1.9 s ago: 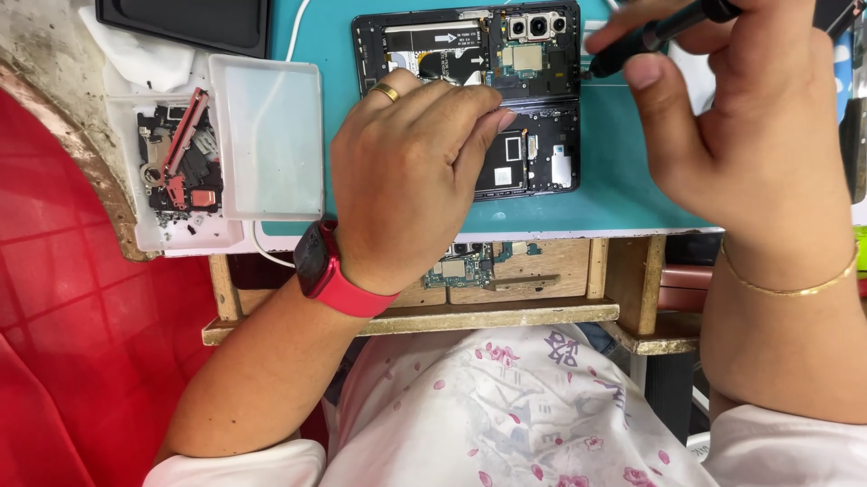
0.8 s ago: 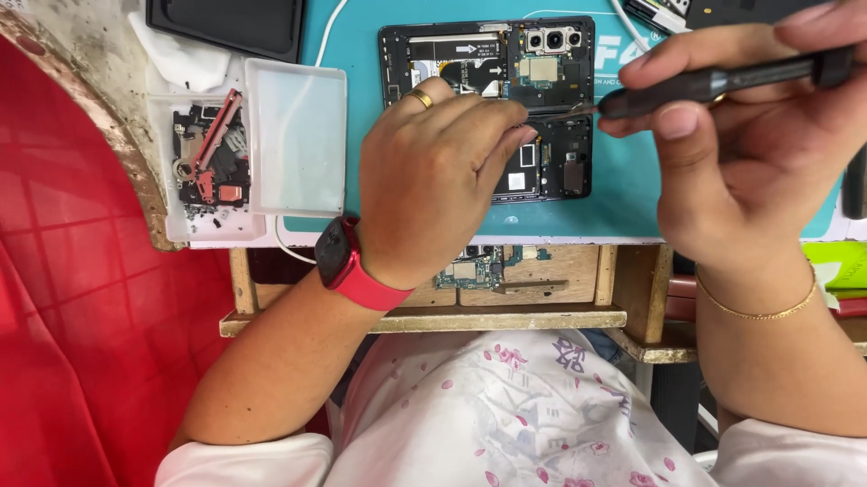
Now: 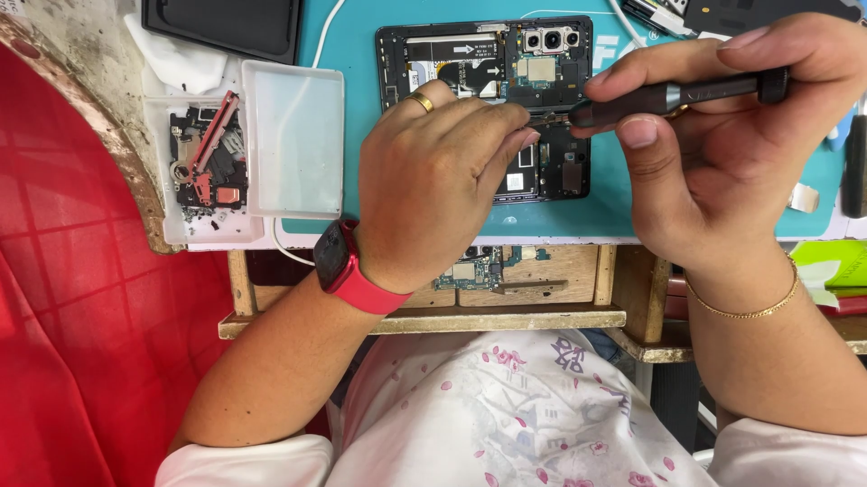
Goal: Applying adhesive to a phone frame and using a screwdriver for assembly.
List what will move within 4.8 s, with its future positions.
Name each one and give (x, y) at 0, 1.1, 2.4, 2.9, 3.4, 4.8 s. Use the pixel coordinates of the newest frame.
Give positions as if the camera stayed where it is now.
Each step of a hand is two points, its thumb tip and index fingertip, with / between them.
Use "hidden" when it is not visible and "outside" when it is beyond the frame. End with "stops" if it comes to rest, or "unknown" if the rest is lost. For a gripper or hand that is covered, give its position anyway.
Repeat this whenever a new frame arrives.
black precision screwdriver: (664, 99) (663, 23) hidden hidden hidden (659, 102)
right hand: (637, 110)/(741, 69) (658, 17)/outside unknown

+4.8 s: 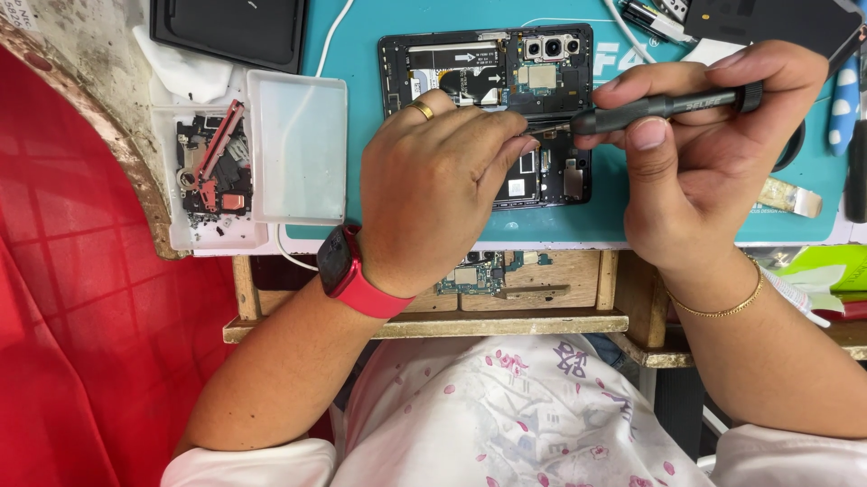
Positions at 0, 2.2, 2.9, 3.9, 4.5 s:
black precision screwdriver: (657, 110) (626, 26) (658, 91) (664, 80) (596, 96)
left hand: (535, 133)/(518, 135) (517, 118)/(501, 127) (530, 128)/(506, 134) (506, 107)/(487, 113) (483, 94)/(474, 97)
right hand: (645, 126)/(720, 89) (660, 12)/(693, 9) (633, 109)/(720, 52) (639, 99)/(722, 27) (577, 118)/(629, 53)

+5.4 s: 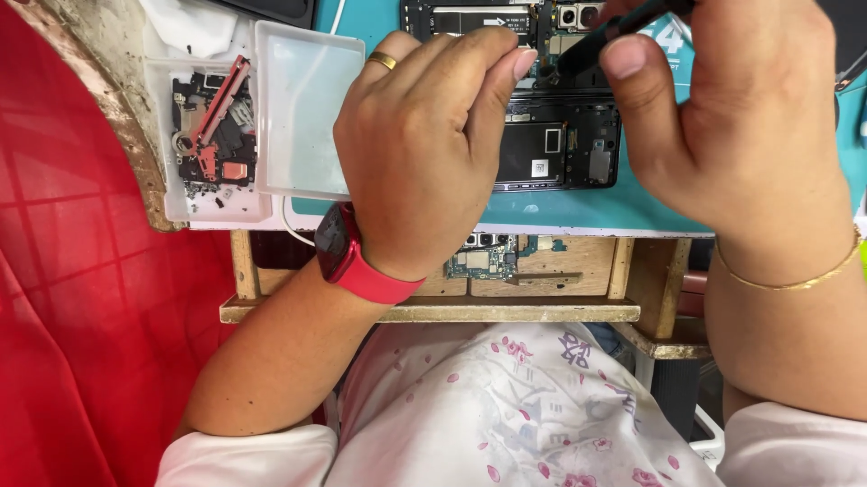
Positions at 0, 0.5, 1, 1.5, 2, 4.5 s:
black precision screwdriver: (603, 37) (609, 35) (646, 31) (711, 27) (708, 34) outside
left hand: (517, 49)/(510, 54) (523, 49)/(513, 52) (531, 63)/(510, 73) (543, 70)/(522, 79) (545, 74)/(522, 83) (524, 57)/(479, 79)
right hand: (626, 38)/(632, 8) (604, 53)/outside (602, 44)/outside (666, 48)/outside (665, 56)/outside outside

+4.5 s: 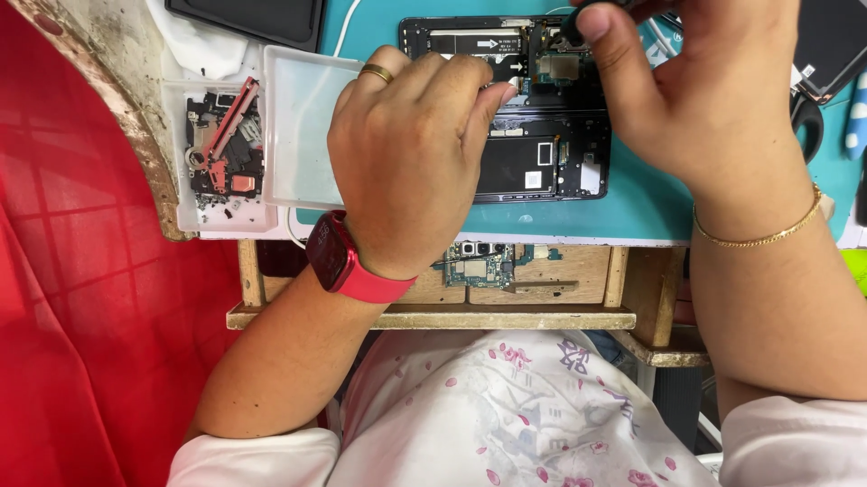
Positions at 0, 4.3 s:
thin black pry tool: (488, 85) (457, 262)
left hand: (514, 79)/(473, 99) (488, 51)/(460, 78)

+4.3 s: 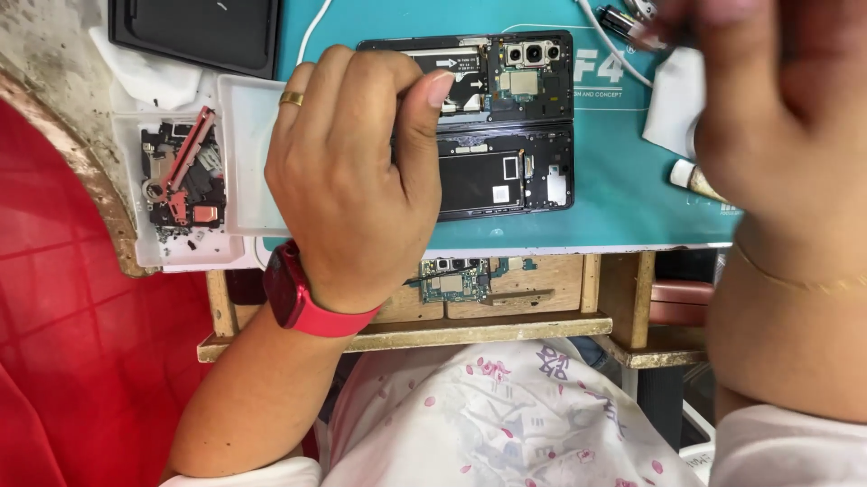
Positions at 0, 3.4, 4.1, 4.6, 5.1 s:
black phone inner cover plate: hidden outside (568, 47) (506, 79) (508, 83)
left hand: (428, 86)/(410, 107) (369, 282)/(366, 256) (497, 164)/(493, 84) (459, 94)/(490, 84) (451, 96)/(488, 86)

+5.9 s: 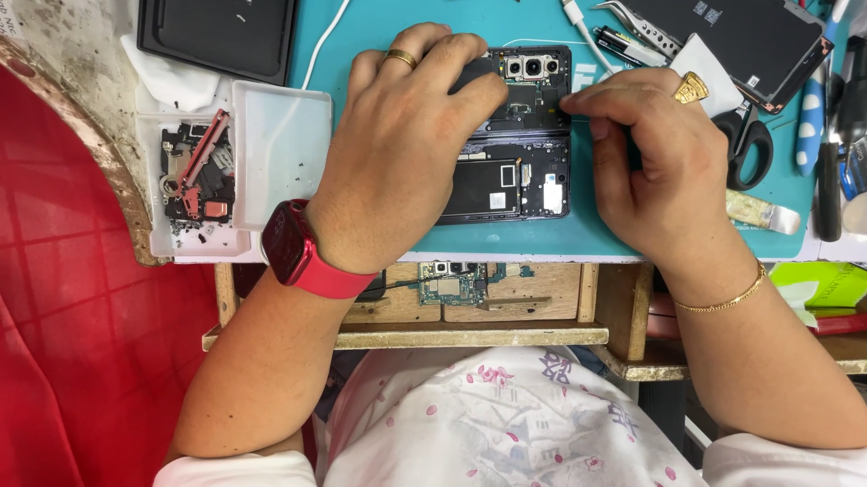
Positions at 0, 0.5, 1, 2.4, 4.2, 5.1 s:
black phone inner cover plate: (509, 100) (509, 99) (498, 92) (485, 94) (478, 83) (478, 83)
left hand: (449, 108)/(486, 103) (459, 107)/(488, 98) (439, 127)/(491, 114) (492, 174)/(466, 76) (538, 185)/(509, 182) (469, 370)/(470, 347)
right hand: (612, 114)/(579, 112) (594, 136)/(554, 151) (635, 128)/(601, 143) (601, 140)/(570, 152) (838, 319)/(836, 327) (859, 435)/(853, 403)

